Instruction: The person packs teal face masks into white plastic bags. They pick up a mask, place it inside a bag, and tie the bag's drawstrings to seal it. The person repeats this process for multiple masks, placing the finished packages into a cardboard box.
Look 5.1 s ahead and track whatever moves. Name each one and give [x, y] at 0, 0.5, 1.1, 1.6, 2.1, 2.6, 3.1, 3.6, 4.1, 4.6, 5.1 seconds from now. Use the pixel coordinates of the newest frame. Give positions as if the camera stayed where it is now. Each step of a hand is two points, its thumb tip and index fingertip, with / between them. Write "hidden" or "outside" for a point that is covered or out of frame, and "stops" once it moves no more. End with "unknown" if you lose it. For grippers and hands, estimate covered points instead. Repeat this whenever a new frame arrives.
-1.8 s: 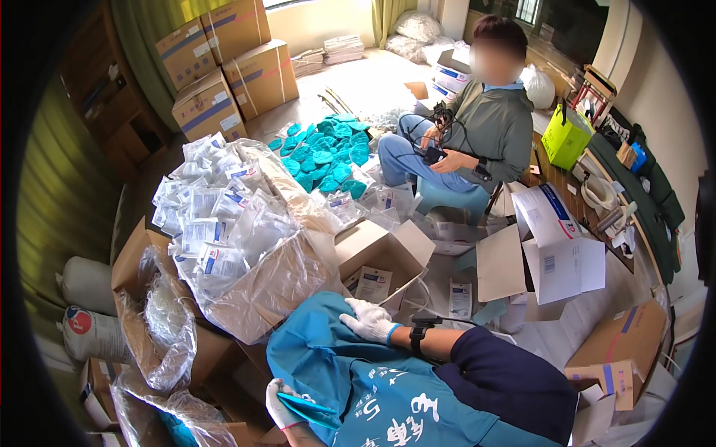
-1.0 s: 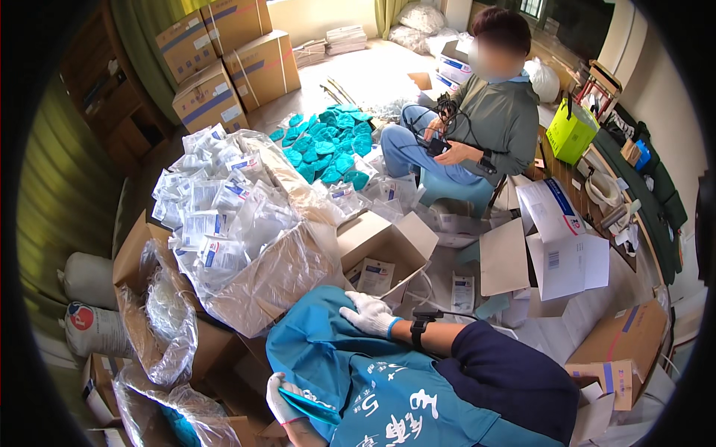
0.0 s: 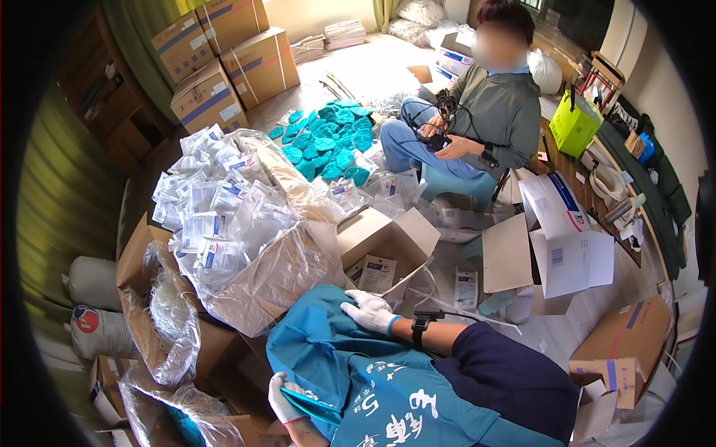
stack of teal face masks: [311, 403] [291, 387] [305, 367] [320, 362] [297, 364] [273, 343] [278, 344] [269, 346] [279, 343] [265, 348] [281, 380]
left hand: [275, 376]/[284, 375] [255, 372]/[262, 368] [283, 364]/[284, 357] [222, 388]/[220, 386] [274, 369]/[286, 361] [273, 356]/[268, 346] [270, 356]/[281, 345] [267, 361]/[278, 355] [301, 344]/[302, 344] [277, 345]/[275, 340] [282, 386]/[278, 375]
right hand: [345, 306]/[350, 294] [305, 394]/[288, 368] [308, 353]/[310, 338] [319, 353]/[311, 348] [297, 349]/[295, 342] [293, 336]/[288, 327] [293, 312]/[288, 306] [295, 352]/[303, 363] [288, 307]/[286, 309] [257, 292]/[254, 299] [245, 216]/[246, 226]

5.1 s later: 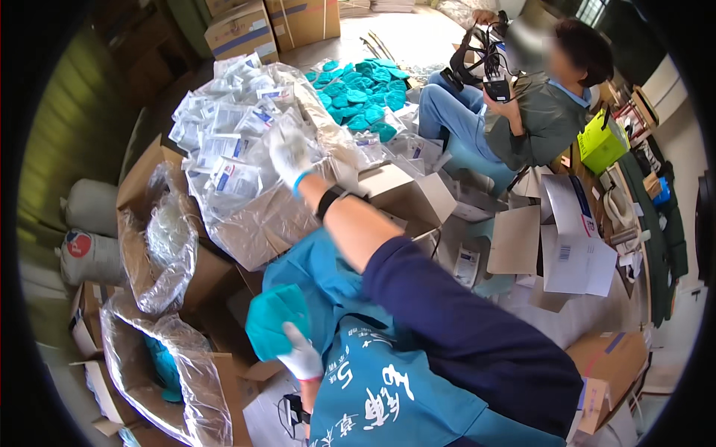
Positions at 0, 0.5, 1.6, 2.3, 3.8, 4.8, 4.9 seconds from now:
stack of teal face masks: [277, 320] [303, 301] [271, 266] [284, 310] [152, 382] hidden hidden
bundle of white elastic straps: hidden hidden [309, 283] [301, 294] [320, 284] [330, 257] [331, 260]
left hand: [277, 326]/[274, 315] [287, 303]/[309, 324] [247, 311]/[262, 293] [297, 306]/[299, 300] [175, 377]/[178, 369] [304, 292]/[321, 302] [300, 285]/[317, 286]
right hand: [267, 144]/[265, 155] [291, 289]/[284, 291] [287, 287]/[289, 298] [303, 288]/[311, 283] [303, 256]/[300, 270] [321, 222]/[310, 236] [321, 223]/[310, 237]

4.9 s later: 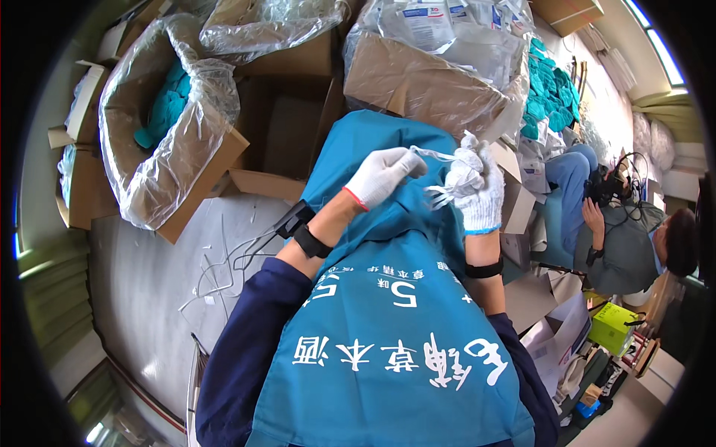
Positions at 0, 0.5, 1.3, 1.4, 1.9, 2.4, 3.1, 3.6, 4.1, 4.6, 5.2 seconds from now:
bundle of white elastic straps: [463, 173] [449, 171] [456, 184] [445, 186] [418, 177] [399, 189] [382, 197] [411, 215] [435, 187] [489, 162] [437, 179]
left hand: [418, 158]/[422, 174] [433, 193]/[422, 197] [423, 205]/[409, 221] [414, 197]/[405, 214] [379, 163]/[381, 176] [381, 202]/[373, 206] [381, 190]/[376, 192] [408, 184]/[388, 210] [399, 135]/[397, 160] [449, 121]/[430, 156] [441, 148]/[427, 181]
right hand: [486, 141]/[473, 140] [477, 149]/[468, 147] [486, 161]/[480, 158] [480, 160]/[473, 157] [471, 155]/[461, 153] [466, 156]/[459, 152] [387, 208]/[389, 202] [414, 180]/[402, 191] [475, 150]/[468, 164] [529, 129]/[527, 165] [440, 152]/[423, 167]

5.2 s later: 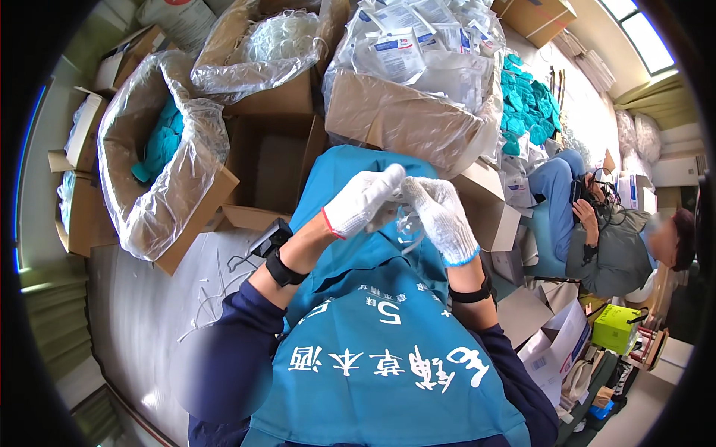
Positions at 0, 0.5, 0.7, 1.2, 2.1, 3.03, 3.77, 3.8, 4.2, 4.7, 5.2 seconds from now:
bundle of white elastic straps: [406, 207] [442, 188] [462, 177] [461, 148] [401, 140] [454, 171] [361, 177] [358, 178] [301, 180] hidden hidden
left hand: [406, 178]/[398, 209] [424, 171]/[420, 204] [431, 154]/[426, 190] [405, 110]/[394, 148] [401, 160]/[403, 178] [275, 178]/[296, 178] [356, 186]/[359, 173] [349, 183]/[356, 172] [308, 165]/[309, 168] [269, 24]/[257, 27] [355, 164]/[346, 153]
right hand: [407, 181]/[394, 197] [463, 172]/[451, 161] [495, 157]/[481, 145] [484, 115]/[486, 137] [406, 128]/[394, 145] [479, 132]/[484, 162] [383, 169]/[357, 166] [384, 173]/[354, 171] [415, 213]/[398, 216] [414, 221]/[401, 225] [457, 214]/[453, 217]

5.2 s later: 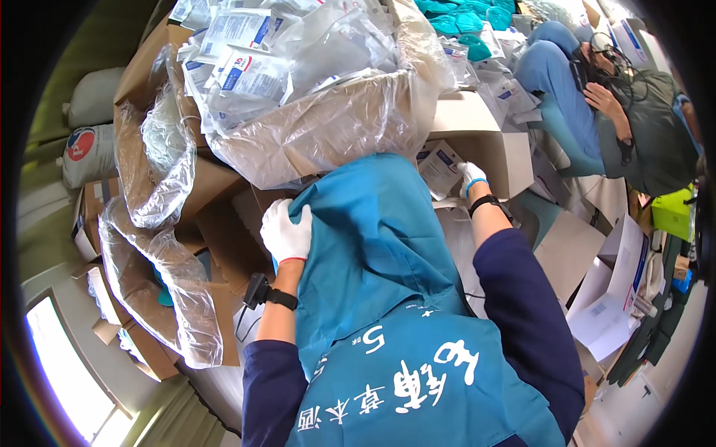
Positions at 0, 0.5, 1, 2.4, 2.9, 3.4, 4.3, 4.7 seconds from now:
white plastic mask packets: [440, 168] [439, 156] [435, 152] [335, 297] [312, 338] [302, 334] [322, 337] [325, 339]
left hand: [306, 209]/[291, 203] [294, 214]/[284, 210] [294, 215]/[284, 212] [330, 234]/[326, 210] [331, 263]/[315, 230] [340, 277]/[339, 272] [354, 309]/[345, 303] [348, 305]/[345, 301]
right hand: [457, 163]/[455, 166] [441, 171]/[443, 176] [437, 165]/[434, 171] [379, 243]/[384, 205] [351, 257]/[351, 249] [342, 275]/[343, 267] [338, 211]/[335, 207] [352, 227]/[348, 219]

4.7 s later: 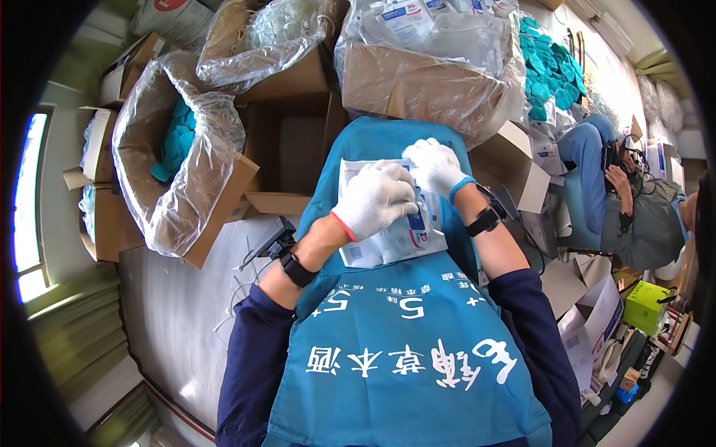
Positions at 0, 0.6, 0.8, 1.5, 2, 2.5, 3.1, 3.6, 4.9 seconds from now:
white plastic mask packets: [390, 215] [385, 211] [377, 213] [393, 229] [403, 227] [388, 220] [378, 183] [401, 186] [420, 170]
single teal face mask: hidden hidden hidden hidden hidden hidden [362, 189] [379, 176] [255, 171]
left hand: [407, 207]/[407, 203] [394, 182]/[380, 182] [387, 184]/[372, 188] [394, 205]/[387, 200] [402, 202]/[398, 195] [402, 196]/[401, 198] [334, 173]/[330, 173] [352, 169]/[355, 169] [237, 174]/[242, 161]
right hand: [415, 166]/[413, 160] [406, 169]/[404, 168] [397, 166]/[393, 167] [403, 187]/[404, 190] [420, 180]/[420, 182] [393, 162]/[404, 166] [431, 190]/[399, 165] [409, 202]/[405, 190] [453, 188]/[452, 177]

